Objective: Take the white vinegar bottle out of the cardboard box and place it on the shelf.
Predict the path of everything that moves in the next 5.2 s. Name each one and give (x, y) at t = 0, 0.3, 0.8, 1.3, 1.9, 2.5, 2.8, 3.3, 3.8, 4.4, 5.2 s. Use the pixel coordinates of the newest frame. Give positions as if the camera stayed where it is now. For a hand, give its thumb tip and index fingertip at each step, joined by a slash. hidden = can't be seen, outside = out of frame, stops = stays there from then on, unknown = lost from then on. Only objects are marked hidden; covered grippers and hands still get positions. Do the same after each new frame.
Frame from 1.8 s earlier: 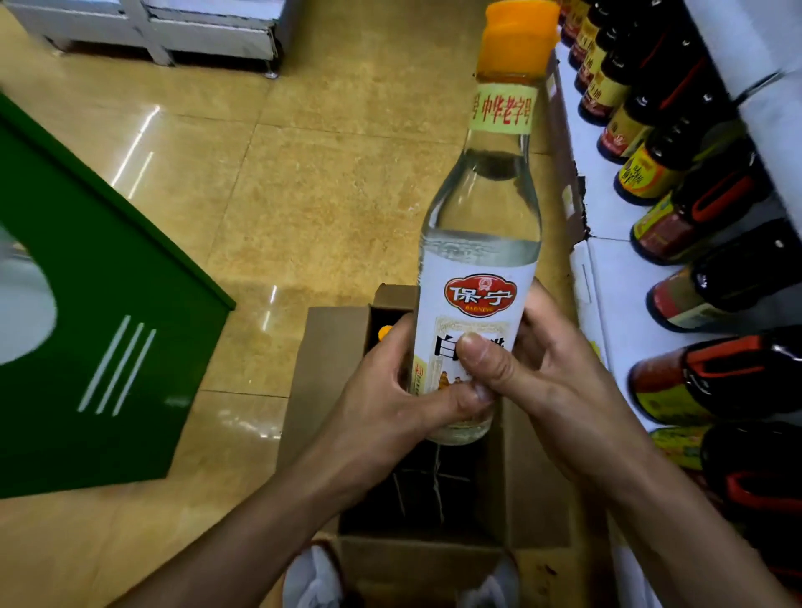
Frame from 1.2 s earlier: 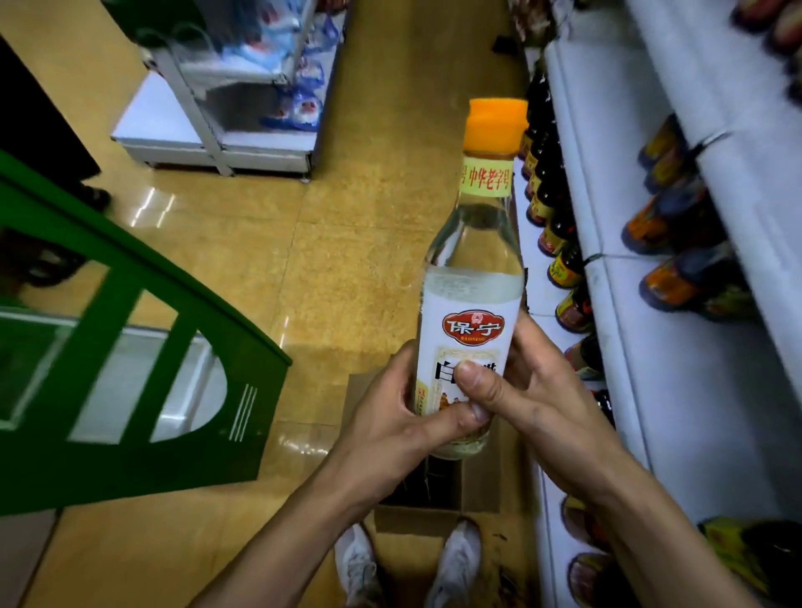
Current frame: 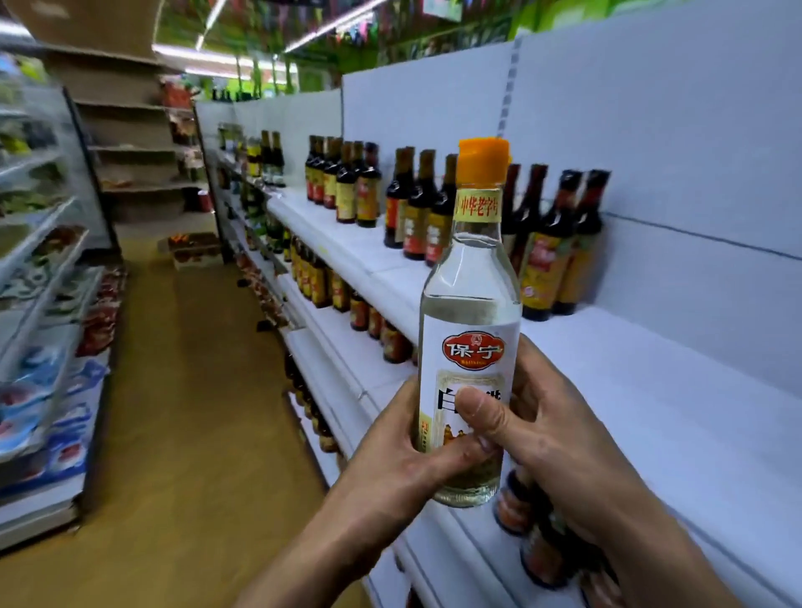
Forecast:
clear white vinegar bottle with orange cap: (470, 328) (736, 311) outside outside outside outside outside (762, 293) (762, 291) (772, 290) (776, 295)
left hand: (489, 438)/(474, 381) (687, 432)/(662, 373) outside (795, 442)/outside outside (784, 431)/(794, 377) (773, 411)/(777, 362) (733, 369)/(729, 323) (731, 364)/(715, 317) (760, 365)/(682, 304) (502, 326)/(478, 290)
right hand: (452, 392)/(457, 335) (681, 388)/(656, 330) outside outside (788, 385)/outside (753, 405)/(801, 376) (747, 385)/(795, 371) (705, 340)/(739, 346) (706, 335)/(735, 349) (742, 344)/(782, 350) (497, 317)/(492, 308)

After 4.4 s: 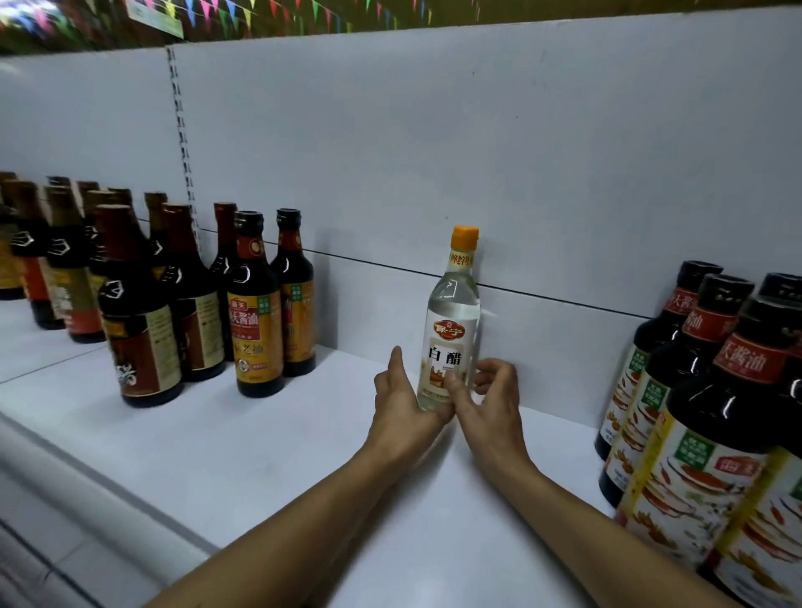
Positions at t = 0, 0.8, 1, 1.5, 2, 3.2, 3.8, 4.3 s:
clear white vinegar bottle with orange cap: (451, 326) (427, 369) (427, 369) hidden hidden hidden hidden hidden
left hand: (462, 398)/(398, 345) (98, 509)/(45, 453) outside unknown
right hand: (449, 376)/(477, 371) (81, 499)/(79, 478) outside unknown

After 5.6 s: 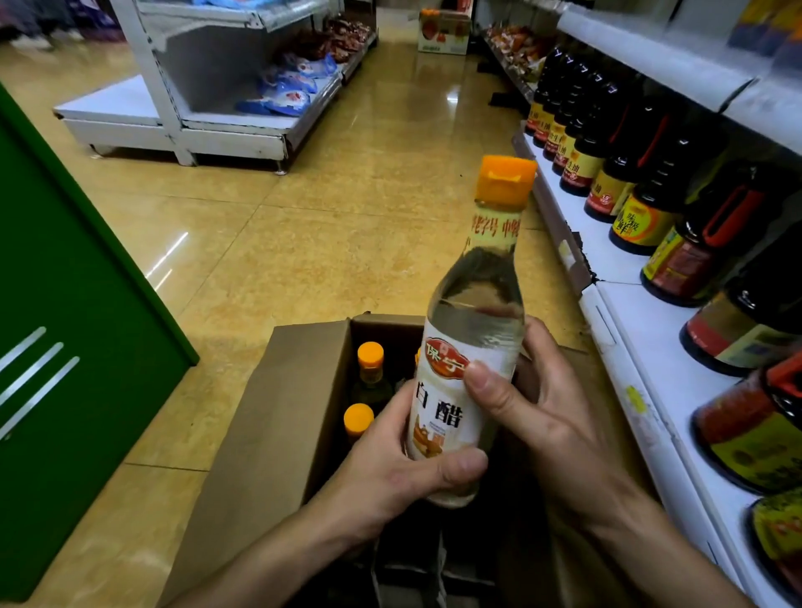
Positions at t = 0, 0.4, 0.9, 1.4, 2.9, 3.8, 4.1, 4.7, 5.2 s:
clear white vinegar bottle with orange cap: (470, 338) (462, 315) (446, 281) outside hidden hidden hidden hidden hidden
left hand: (495, 466)/(471, 384) (468, 456)/(456, 381) (458, 399)/(450, 345) (504, 191)/(482, 179) unknown
right hand: (465, 378)/(468, 319) (478, 342)/(450, 294) (442, 339)/(445, 293) (500, 73)/(488, 93) unknown

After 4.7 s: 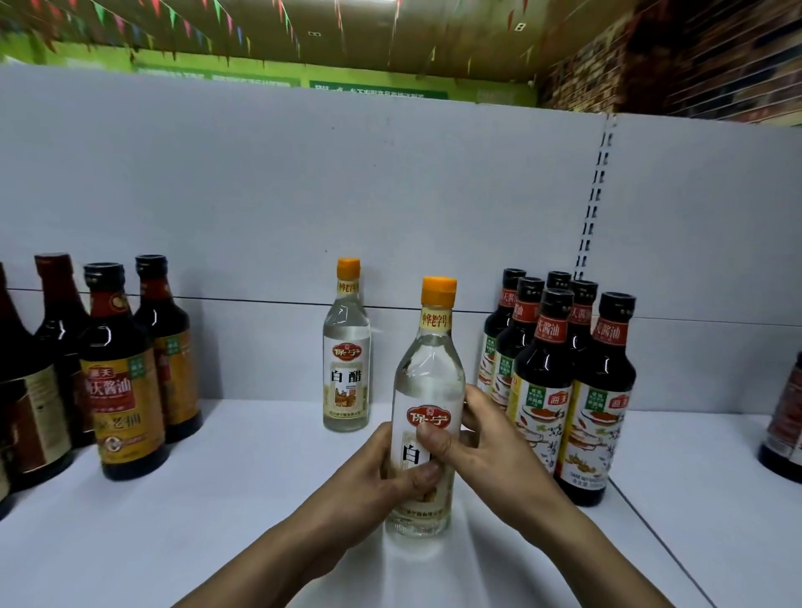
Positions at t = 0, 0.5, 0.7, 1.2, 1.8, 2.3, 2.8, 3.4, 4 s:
clear white vinegar bottle with orange cap: (427, 410) (419, 400) (414, 391) (401, 370) (398, 354) (393, 347) stops
left hand: (441, 462)/(435, 421) (436, 447)/(427, 407) (427, 441)/(420, 399) (387, 452)/(384, 398) (364, 404)/(323, 372) (358, 399)/(336, 377) (359, 400)/(336, 378) (359, 400)/(339, 376) (361, 399)/(324, 369)
right hand: (420, 427)/(427, 386) (412, 418)/(420, 379) (401, 420)/(417, 375) (384, 446)/(397, 411) (380, 424)/(401, 403) (380, 412)/(402, 392) (380, 409)/(401, 387) (383, 413)/(404, 391) (383, 411)/(410, 391)

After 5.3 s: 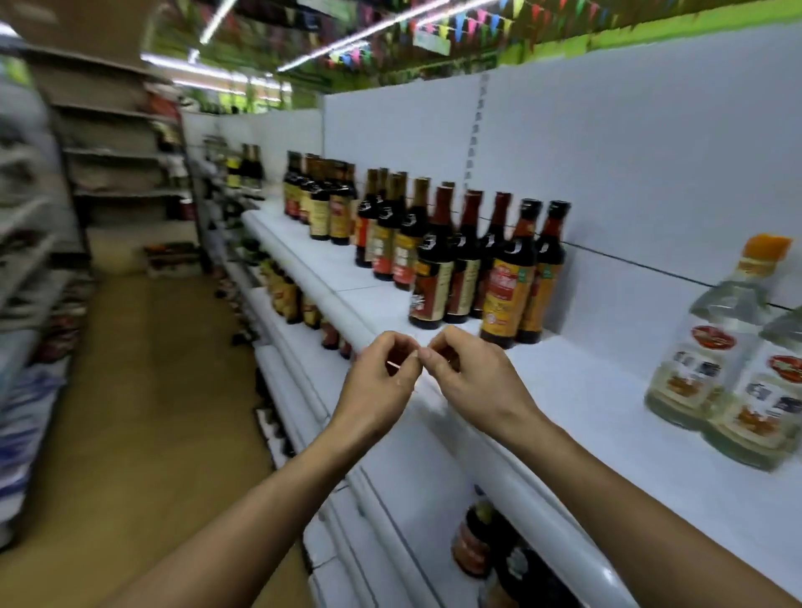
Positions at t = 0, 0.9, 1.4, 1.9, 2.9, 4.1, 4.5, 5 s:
left hand: (418, 351)/(422, 356) (51, 571)/(49, 566) outside outside outside outside outside outside
right hand: (421, 346)/(429, 360) (58, 566)/(58, 568) outside outside outside outside outside outside

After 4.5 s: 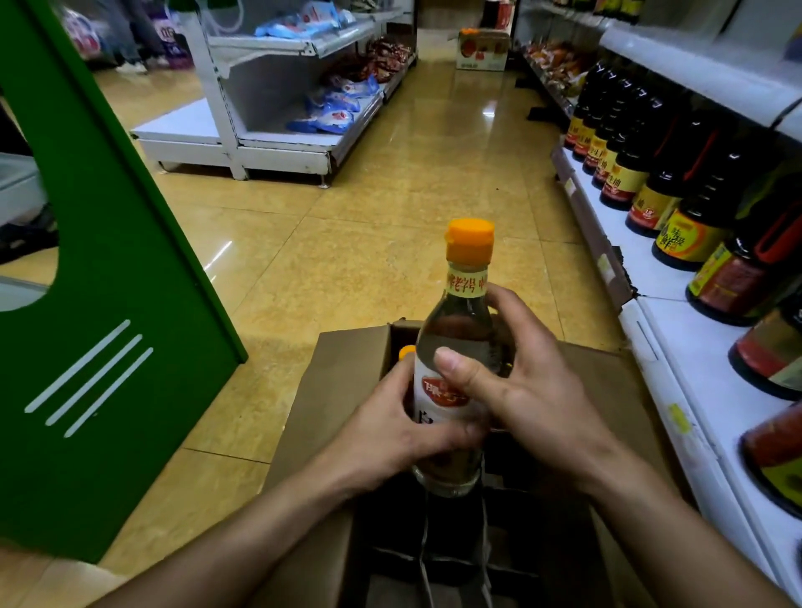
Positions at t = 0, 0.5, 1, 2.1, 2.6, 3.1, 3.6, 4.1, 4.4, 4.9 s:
clear white vinegar bottle with orange cap: (456, 364) (456, 318) (461, 290) outside hidden hidden hidden hidden hidden hidden
left hand: (474, 433)/(456, 373) (476, 422)/(461, 374) (480, 406)/(447, 338) unknown
right hand: (433, 353)/(452, 284) (465, 328)/(458, 279) (463, 338)/(466, 295) unknown

